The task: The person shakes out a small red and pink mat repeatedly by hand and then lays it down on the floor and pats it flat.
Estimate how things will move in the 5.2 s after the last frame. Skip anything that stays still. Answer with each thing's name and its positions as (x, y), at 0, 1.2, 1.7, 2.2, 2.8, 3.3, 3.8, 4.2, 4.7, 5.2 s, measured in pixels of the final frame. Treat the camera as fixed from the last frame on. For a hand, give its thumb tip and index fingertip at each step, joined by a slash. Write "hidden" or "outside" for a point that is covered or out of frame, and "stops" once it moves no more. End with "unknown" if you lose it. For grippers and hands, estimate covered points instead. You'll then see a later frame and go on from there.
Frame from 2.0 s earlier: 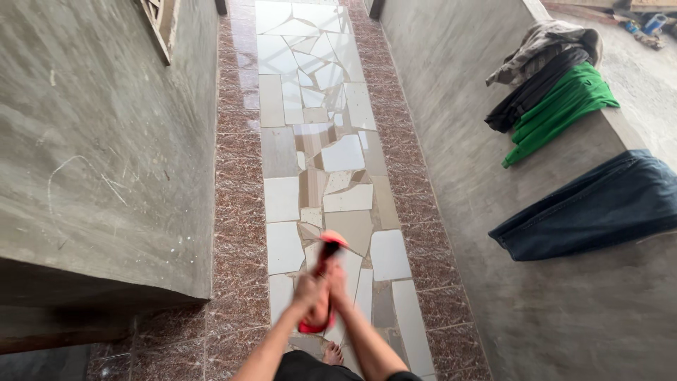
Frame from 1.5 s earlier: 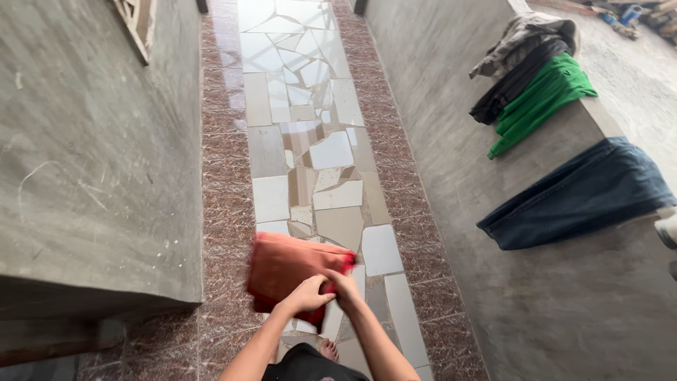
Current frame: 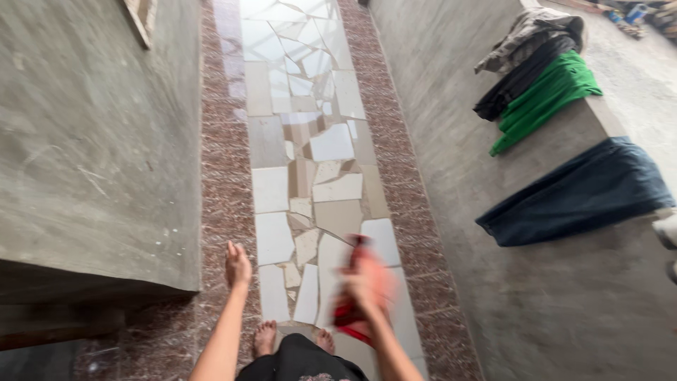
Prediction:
red and pink quilted mat: (365, 291) (291, 247) (331, 270) (337, 208) (358, 198) (324, 208) (319, 275) (330, 236) (370, 195) (328, 294)
left hand: (245, 242)/(236, 240) (305, 246)/(305, 232) (297, 259)/(297, 250) (251, 219)/(252, 212) (247, 217)/(251, 200) (238, 195)/(248, 185) (247, 218)/(254, 222) (262, 241)/(269, 241) (260, 214)/(273, 205) (268, 252)/(273, 252)
right hand: (356, 265)/(361, 256) (320, 244)/(320, 232) (358, 270)/(360, 252) (423, 239)/(422, 235) (416, 240)/(429, 226) (427, 225)/(424, 218) (404, 243)/(403, 235) (394, 266)/(383, 256) (441, 240)/(443, 231) (405, 267)/(399, 260)

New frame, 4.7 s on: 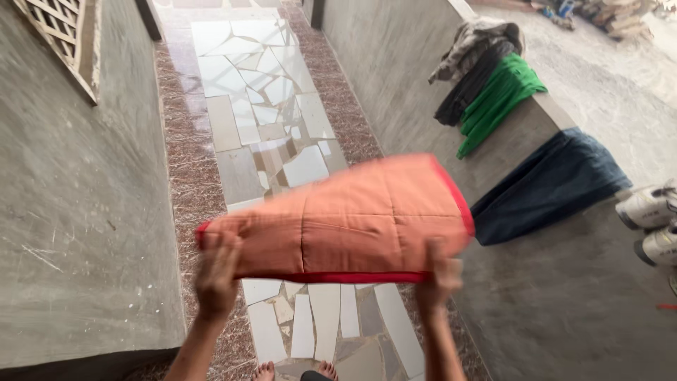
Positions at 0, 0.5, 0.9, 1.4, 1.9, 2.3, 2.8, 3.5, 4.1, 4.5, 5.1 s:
red and pink quilted mat: (344, 222) (317, 327) (313, 302) (321, 294) (295, 300) (299, 231) (327, 236) (346, 217) (341, 226) (336, 290) (313, 280)
left hand: (233, 259)/(246, 246) (250, 293)/(255, 291) (314, 277)/(321, 279) (293, 279)/(301, 276) (273, 270)/(273, 272) (245, 277)/(245, 277) (246, 248)/(253, 246) (268, 228)/(269, 234) (308, 236)/(307, 241) (288, 230)/(288, 234) (271, 238)/(278, 247)
right hand: (420, 257)/(421, 248) (392, 286)/(385, 279) (330, 290)/(330, 281) (340, 299)/(342, 293) (346, 265)/(352, 272) (358, 266)/(363, 263) (405, 244)/(401, 246) (409, 264)/(406, 261) (416, 288)/(413, 281) (402, 263)/(398, 264) (377, 265)/(374, 269)

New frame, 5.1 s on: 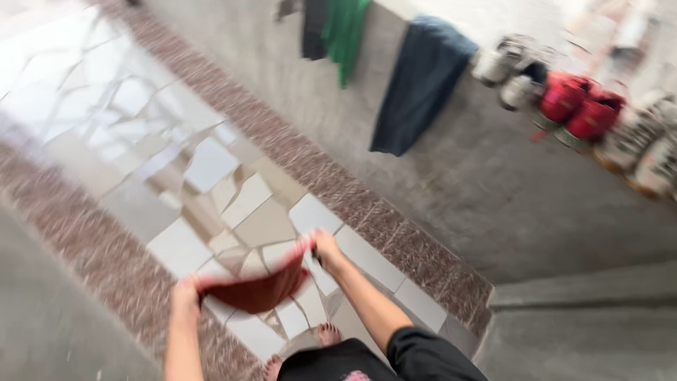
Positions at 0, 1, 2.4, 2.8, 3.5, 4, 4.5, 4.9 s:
red and pink quilted mat: (257, 284) (277, 326) (232, 237) (276, 328) outside outside (360, 365) outside
left hand: (189, 273)/(205, 275) (269, 307)/(271, 319) (184, 302)/(189, 310) (192, 325)/(198, 328) outside outside (275, 365)/(287, 360) (341, 377)/(342, 373)
right hand: (309, 234)/(308, 240) (279, 281)/(275, 299) (312, 205)/(313, 220) (323, 268)/(319, 269) outside (195, 375)/outside (364, 375)/(353, 367) (437, 331)/(431, 344)

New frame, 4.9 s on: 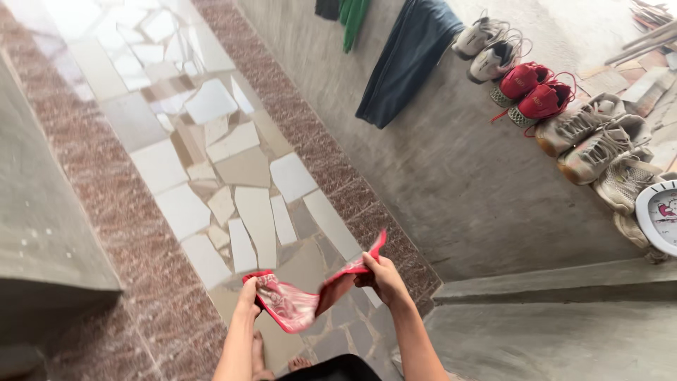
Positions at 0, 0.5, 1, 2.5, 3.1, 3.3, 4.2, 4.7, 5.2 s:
red and pink quilted mat: (312, 296) (263, 228) (249, 275) (310, 367) outside (293, 343) (310, 376) outside outside
left hand: (271, 274)/(273, 272) (238, 251)/(239, 257) (203, 284)/(201, 296) (232, 379)/outside outside outside outside outside outside
right hand: (363, 249)/(355, 259) (315, 243)/(309, 257) (293, 228)/(288, 234) (372, 303)/(374, 317) (461, 322)/(454, 325) (417, 323)/(417, 329) (347, 372)/(347, 354) outside/(347, 369) (336, 344)/(342, 327)

